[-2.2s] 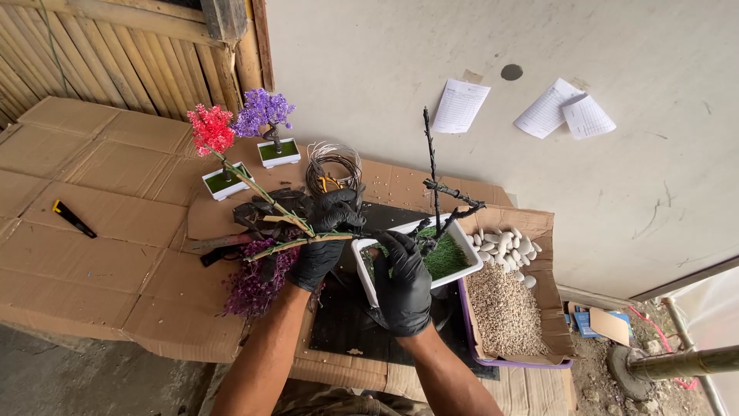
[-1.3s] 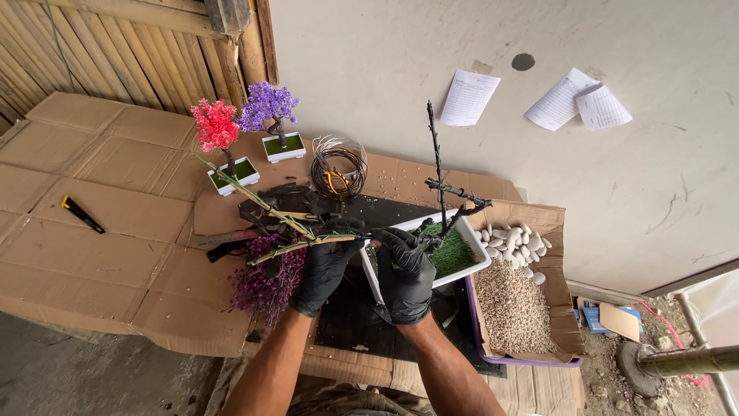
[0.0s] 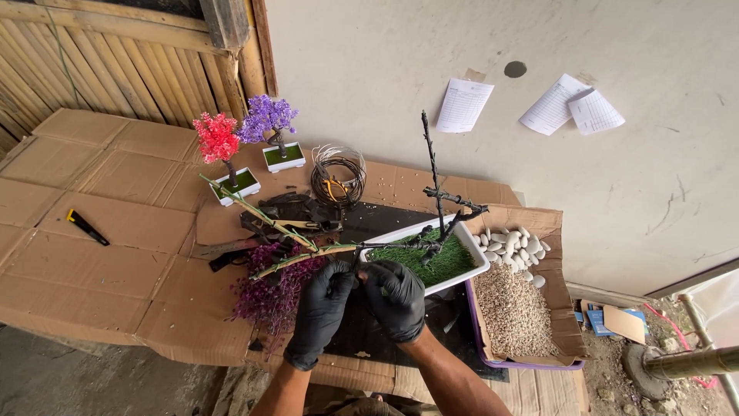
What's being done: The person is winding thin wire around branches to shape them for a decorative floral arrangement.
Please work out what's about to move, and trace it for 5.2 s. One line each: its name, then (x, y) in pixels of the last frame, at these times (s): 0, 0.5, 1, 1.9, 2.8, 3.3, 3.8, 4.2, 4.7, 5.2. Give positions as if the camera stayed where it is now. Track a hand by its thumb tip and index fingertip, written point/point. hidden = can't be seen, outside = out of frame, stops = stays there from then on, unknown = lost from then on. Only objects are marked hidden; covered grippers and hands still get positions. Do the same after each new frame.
left hand: (351, 276)/(357, 274) (359, 289)/(363, 291) (345, 260)/(344, 252) (350, 252)/(347, 244) (356, 249)/(345, 256) (353, 248)/(351, 239) (354, 244)/(351, 239) (344, 254)/(340, 266) (345, 250)/(346, 251) (348, 250)/(356, 248)
right hand: (366, 275)/(366, 268) (358, 272)/(355, 257) (369, 282)/(365, 272) (360, 262)/(360, 255) (345, 266)/(348, 264) (350, 267)/(355, 257) (358, 273)/(362, 271) (338, 276)/(340, 275) (342, 247)/(341, 248) (333, 233)/(328, 224)

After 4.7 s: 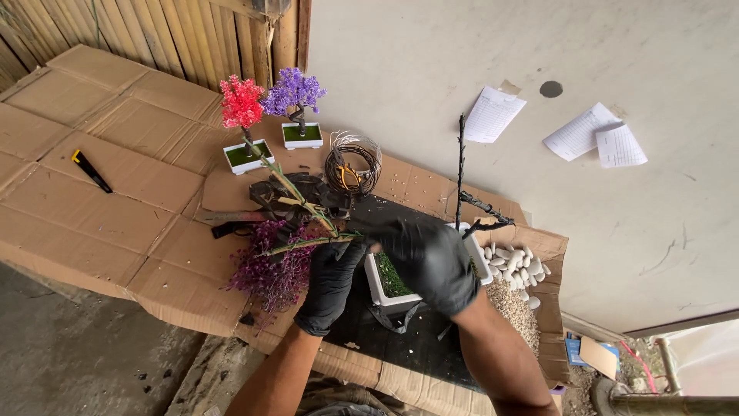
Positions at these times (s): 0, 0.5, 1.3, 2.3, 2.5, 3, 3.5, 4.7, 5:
forked wire-wrapped branch: (334, 235) (334, 235) (333, 225) (333, 221) (334, 223) (332, 219) (330, 224) (335, 229) (340, 229)
left hand: (359, 238)/(358, 240) (367, 239)/(373, 238) (378, 224)/(354, 205) (389, 229)/(378, 209) (394, 228)/(384, 207) (390, 232)/(386, 212) (376, 247)/(364, 234) (365, 225)/(363, 230) (369, 232)/(369, 238)
right hand: (370, 235)/(369, 235) (354, 219)/(351, 209) (366, 218)/(368, 215) (385, 227)/(389, 213) (386, 225)/(390, 212) (386, 227)/(395, 209) (387, 230)/(390, 222) (371, 244)/(377, 240) (376, 226)/(371, 224)

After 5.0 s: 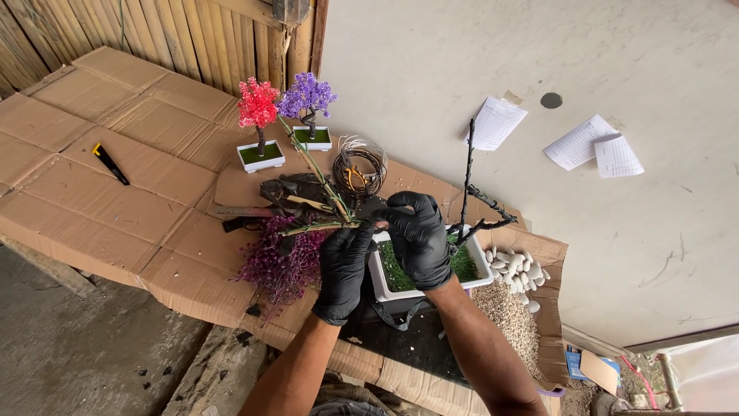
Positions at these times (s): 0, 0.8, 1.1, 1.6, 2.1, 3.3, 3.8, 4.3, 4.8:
left hand: (376, 225)/(375, 231) (377, 214)/(359, 207) (376, 213)/(366, 205) (380, 229)/(367, 207) (383, 231)/(375, 221) (368, 230)/(365, 224) (374, 220)/(368, 226) (371, 217)/(369, 225) (363, 221)/(365, 235)
right hand: (383, 218)/(378, 215) (365, 216)/(364, 211) (362, 214)/(362, 215) (367, 202)/(364, 198) (386, 237)/(383, 231) (378, 240)/(377, 237) (380, 225)/(375, 225) (378, 229)/(378, 221) (386, 264)/(406, 282)

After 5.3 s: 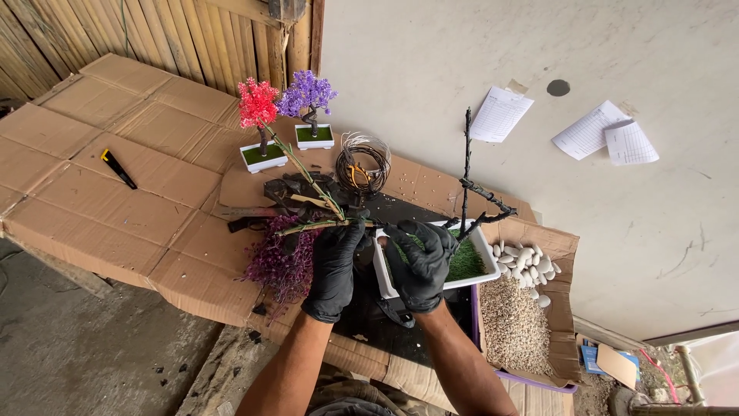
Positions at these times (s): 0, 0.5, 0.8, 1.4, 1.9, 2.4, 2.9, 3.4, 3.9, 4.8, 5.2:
black wrapping strip: hidden hidden hidden hidden hidden hidden hidden hidden hidden (399, 298) (387, 232)
left hand: (368, 213)/(371, 228) (369, 208)/(368, 219) (363, 215)/(364, 223) (304, 322)/(287, 286) (360, 248)/(354, 229) (372, 226)/(365, 222) (370, 222)/(367, 220) (371, 222)/(375, 234) (374, 219)/(376, 228) (371, 220)/(378, 233) (371, 222)/(377, 221)
right hand: (384, 237)/(388, 231) (373, 225)/(384, 214) (368, 225)/(378, 216) (372, 224)/(378, 214) (371, 221)/(381, 210) (375, 221)/(384, 205) (449, 312)/(454, 312) (380, 320)/(382, 299) (327, 249)/(334, 235) (415, 288)/(419, 281) (393, 246)/(396, 241)

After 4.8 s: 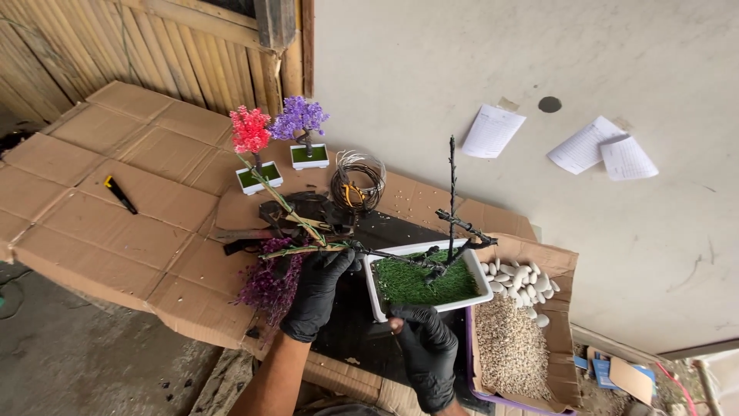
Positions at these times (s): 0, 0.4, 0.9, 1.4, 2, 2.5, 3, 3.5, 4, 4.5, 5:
black wrapping strip: (376, 330) (363, 265) (364, 264) (360, 264) (356, 283) (352, 272) (362, 264) (353, 252) (354, 250) (355, 288) (350, 246)
left hand: (350, 250)/(359, 262) (351, 252)/(358, 250) (350, 252)/(359, 253) (349, 253)/(358, 253) (352, 255)/(355, 252) (351, 255)/(355, 252) (353, 255)/(339, 272) (353, 247)/(347, 232) (353, 247)/(348, 245) (352, 250)/(353, 241) (354, 247)/(351, 237)
right hand: (392, 320)/(396, 313) (370, 279)/(372, 274) (365, 276)/(368, 279) (357, 269)/(362, 276) (377, 272)/(369, 265) (350, 275)/(354, 269) (359, 270)/(355, 265) (357, 247)/(360, 253) (355, 252)/(358, 249) (363, 278)/(365, 272) (356, 231)/(355, 233)

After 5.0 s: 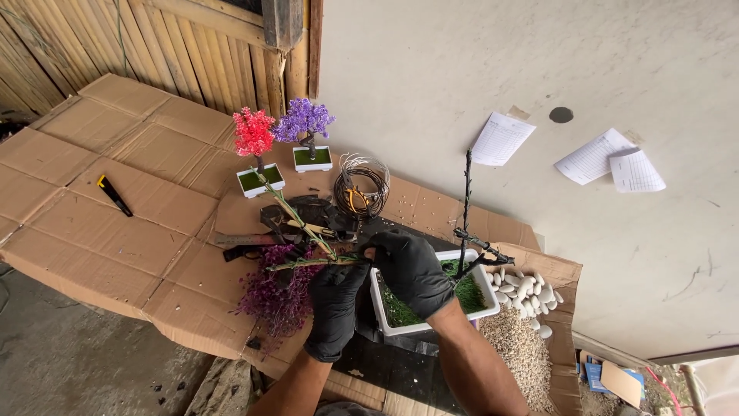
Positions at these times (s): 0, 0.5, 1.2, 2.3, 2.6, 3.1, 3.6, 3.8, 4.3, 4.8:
black wrapping strip: (364, 263) (366, 264) (367, 267) (363, 330) (363, 328) (366, 330) (369, 337) (372, 338) (371, 338) (377, 341)
left hand: (368, 264)/(363, 252) (366, 264)/(360, 252) (375, 257)/(358, 253) (358, 274)/(359, 258) (372, 269)/(362, 260) (373, 269)/(358, 256) (369, 274)/(357, 259) (364, 274)/(360, 259) (368, 282)/(367, 274) (370, 301)/(374, 305)
right hand: (370, 248)/(369, 249) (364, 246)/(360, 244) (371, 262)/(371, 260) (370, 285)/(372, 275) (372, 288)/(373, 280) (373, 272)/(379, 261) (374, 269)/(378, 262) (374, 268)/(377, 261) (373, 269)/(377, 260) (379, 272)/(381, 262)

